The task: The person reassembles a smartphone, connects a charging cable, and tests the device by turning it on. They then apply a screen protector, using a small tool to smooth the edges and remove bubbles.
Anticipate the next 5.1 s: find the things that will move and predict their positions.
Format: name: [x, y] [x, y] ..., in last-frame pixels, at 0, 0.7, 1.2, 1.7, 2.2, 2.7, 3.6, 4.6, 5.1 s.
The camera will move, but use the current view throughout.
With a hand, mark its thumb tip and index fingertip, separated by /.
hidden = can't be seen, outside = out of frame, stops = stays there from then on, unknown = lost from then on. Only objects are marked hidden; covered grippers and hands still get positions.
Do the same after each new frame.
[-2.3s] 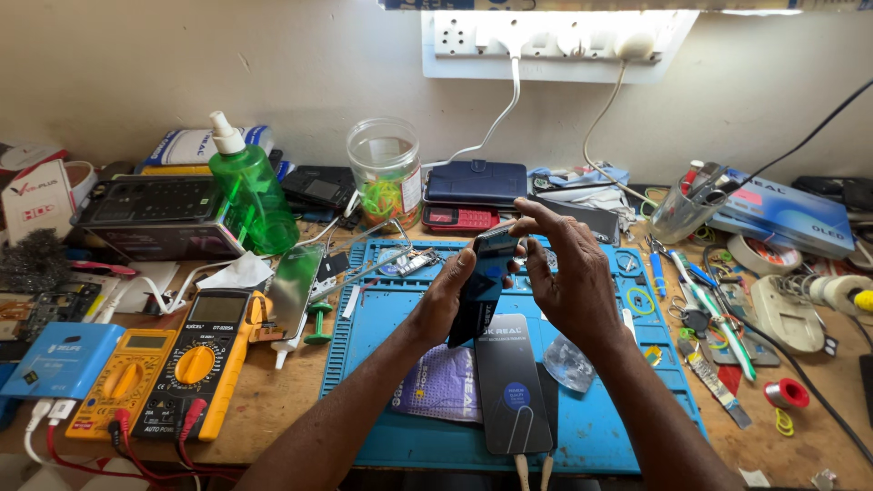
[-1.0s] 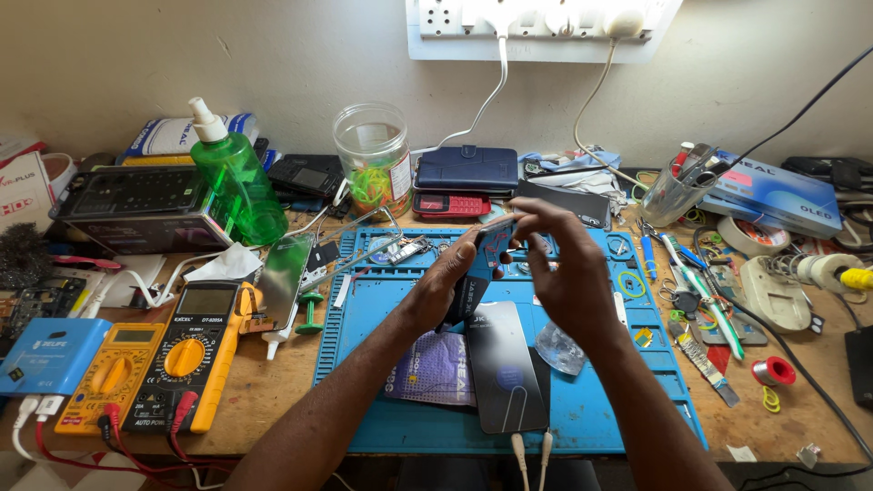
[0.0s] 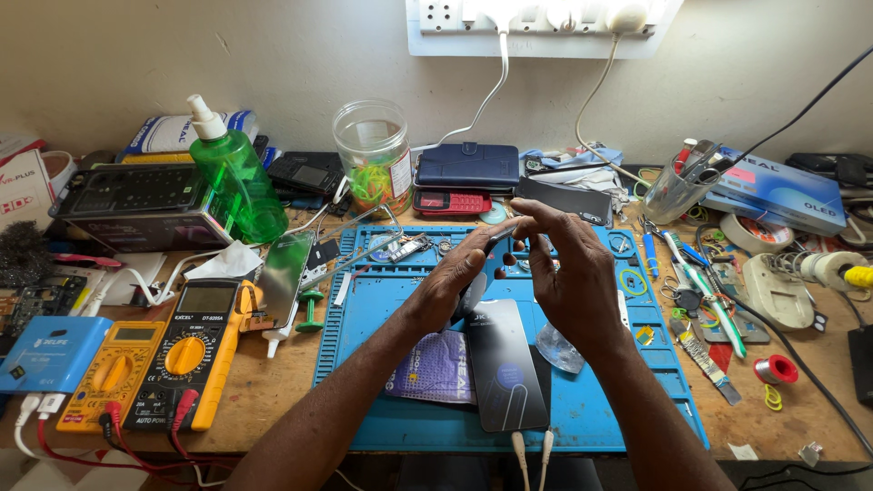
left hand: [475, 255]/[514, 224] [477, 257]/[515, 223] [473, 254]/[511, 223] [475, 251]/[510, 224] [475, 250]/[510, 223] [453, 237]/[509, 234] [461, 255]/[503, 232] [467, 261]/[510, 232] [447, 240]/[497, 223]
right hand: [531, 241]/[520, 200] [530, 240]/[524, 206] [530, 237]/[527, 201] [525, 246]/[520, 209] [520, 248]/[513, 208] [551, 230]/[558, 197] [523, 248]/[516, 209] [529, 248]/[505, 212] [535, 242]/[519, 206]

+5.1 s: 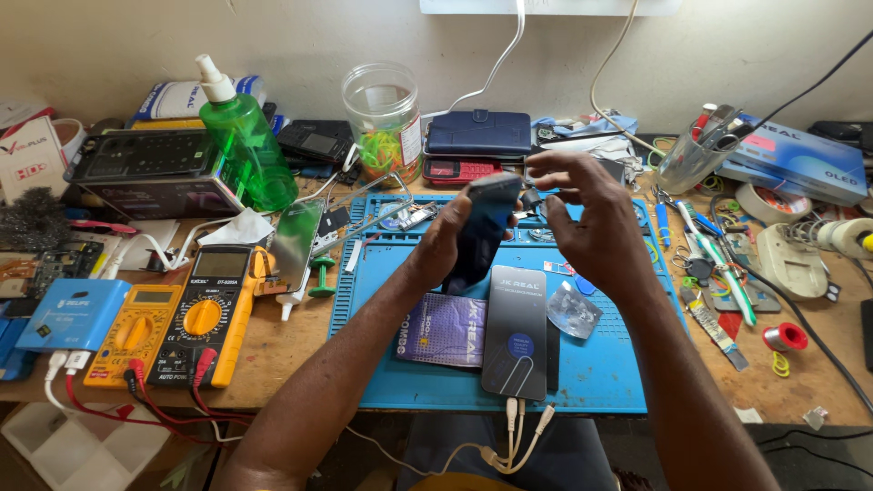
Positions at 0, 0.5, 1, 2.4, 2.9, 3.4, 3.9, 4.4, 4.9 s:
black smartphone with loose display: [482, 233] [441, 216] [454, 212] [475, 223] [480, 230] [467, 215] [424, 196] [455, 243] [462, 256]
small silvery plastic film: [573, 311] [573, 311] [573, 311] [573, 311] [573, 311] [573, 311] [574, 304] [555, 219] [527, 206]
left hand: [458, 199]/[508, 186] [391, 157]/[462, 154] [421, 169]/[439, 151] [465, 177]/[467, 148] [481, 188]/[484, 154] [441, 175]/[469, 141] [363, 158]/[437, 149] [405, 190]/[484, 186] [426, 213]/[486, 202]
right hand: [546, 201]/[531, 164] [495, 261]/[494, 238] [469, 265]/[473, 226] [494, 211]/[485, 158] [498, 188]/[487, 165] [540, 200]/[536, 167] [568, 337]/[580, 277] [553, 232]/[553, 216] [525, 218]/[527, 200]

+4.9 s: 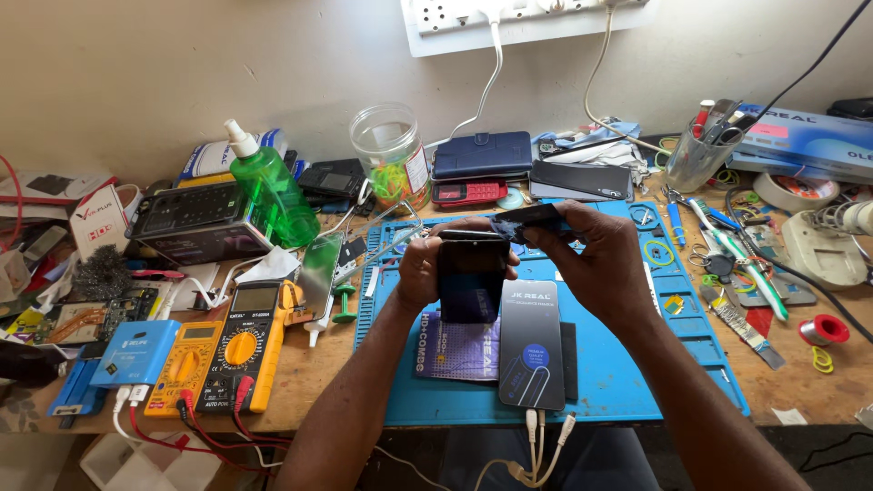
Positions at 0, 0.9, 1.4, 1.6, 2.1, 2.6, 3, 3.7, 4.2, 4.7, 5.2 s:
black smartphone with loose display: [472, 276] [473, 286] [474, 288] [475, 288] [490, 300] [493, 303] [482, 291] [472, 291] [475, 289] [467, 287] [457, 273]
small silvery plastic film: [529, 222] [499, 258] [497, 264] [526, 271] [603, 289] [523, 303] [517, 291] [523, 274] [508, 261] [507, 273] [546, 206]
left hand: [433, 238]/[491, 221] [432, 265]/[503, 251] [440, 267]/[507, 254] [439, 270]/[508, 254] [450, 316]/[530, 285] [460, 323]/[531, 291] [453, 304]/[525, 280] [436, 286]/[511, 263] [438, 282]/[508, 257] [436, 272]/[500, 257] [421, 252]/[486, 242]
right hand: [529, 233]/[529, 216] [512, 263]/[506, 246] [532, 262]/[510, 256] [514, 254]/[506, 239] [586, 290]/[585, 272] [557, 305]/[542, 287] [550, 283]/[537, 268] [538, 272]/[526, 255] [513, 270]/[521, 265] [516, 276]/[510, 261] [534, 230]/[532, 222]

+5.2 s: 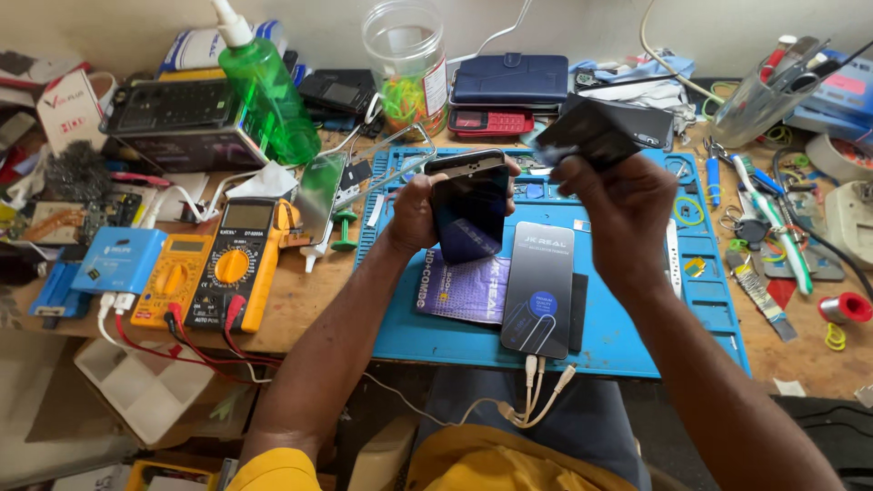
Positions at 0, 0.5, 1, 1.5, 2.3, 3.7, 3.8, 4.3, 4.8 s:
black smartphone with loose display: [469, 207] [482, 218] [511, 254] [503, 245] [488, 223] [473, 179] [470, 178] [464, 181] [469, 188]
small silvery plastic film: [587, 136] [531, 257] [555, 316] [554, 315] [552, 316] [582, 142] [586, 195] [575, 195] [575, 195]
left hand: [434, 179]/[504, 176] [431, 218]/[533, 206] [448, 274]/[558, 224] [449, 247]/[553, 209] [424, 185]/[531, 160] [417, 123]/[496, 125] [408, 123]/[489, 120] [401, 127]/[481, 117] [412, 130]/[490, 123]
right hand: [562, 167]/[561, 157] [548, 256]/[534, 234] [569, 321]/[569, 277] [570, 319]/[570, 275] [566, 325]/[568, 280] [582, 168]/[588, 160] [601, 197]/[612, 156] [499, 220]/[508, 171] [504, 224]/[510, 166]

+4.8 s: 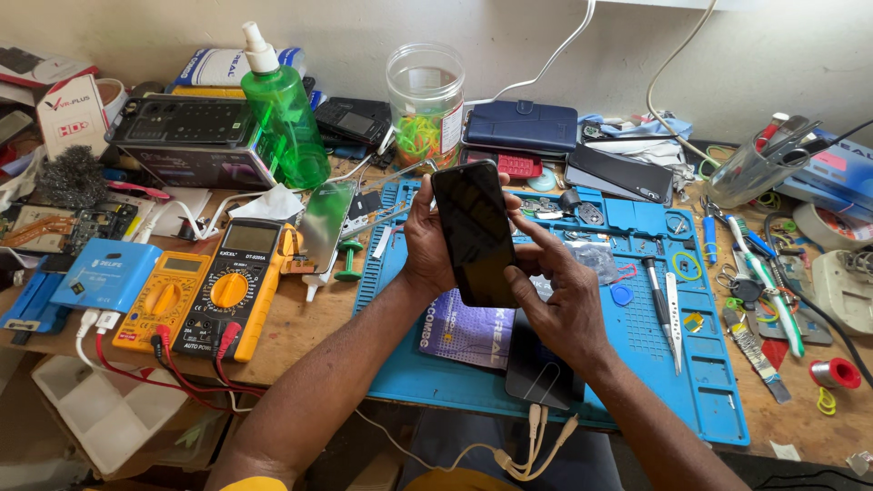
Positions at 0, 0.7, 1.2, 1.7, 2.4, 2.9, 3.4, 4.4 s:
black smartphone with loose display: [476, 235] [478, 236] [483, 229] [490, 238] [496, 239] stops
left hand: [423, 173]/[501, 174] [427, 174]/[504, 177] [428, 170]/[504, 175] [445, 176]/[515, 184] [454, 178]/[524, 188] [454, 178]/[524, 188] [455, 173]/[524, 191] [458, 173]/[518, 177]
right hand: [509, 273]/[520, 218] [510, 274]/[514, 222] [540, 233]/[542, 193] [526, 199]/[520, 168] [533, 213]/[530, 178] [539, 217]/[541, 181] [529, 207]/[530, 174] [551, 214]/[556, 194]

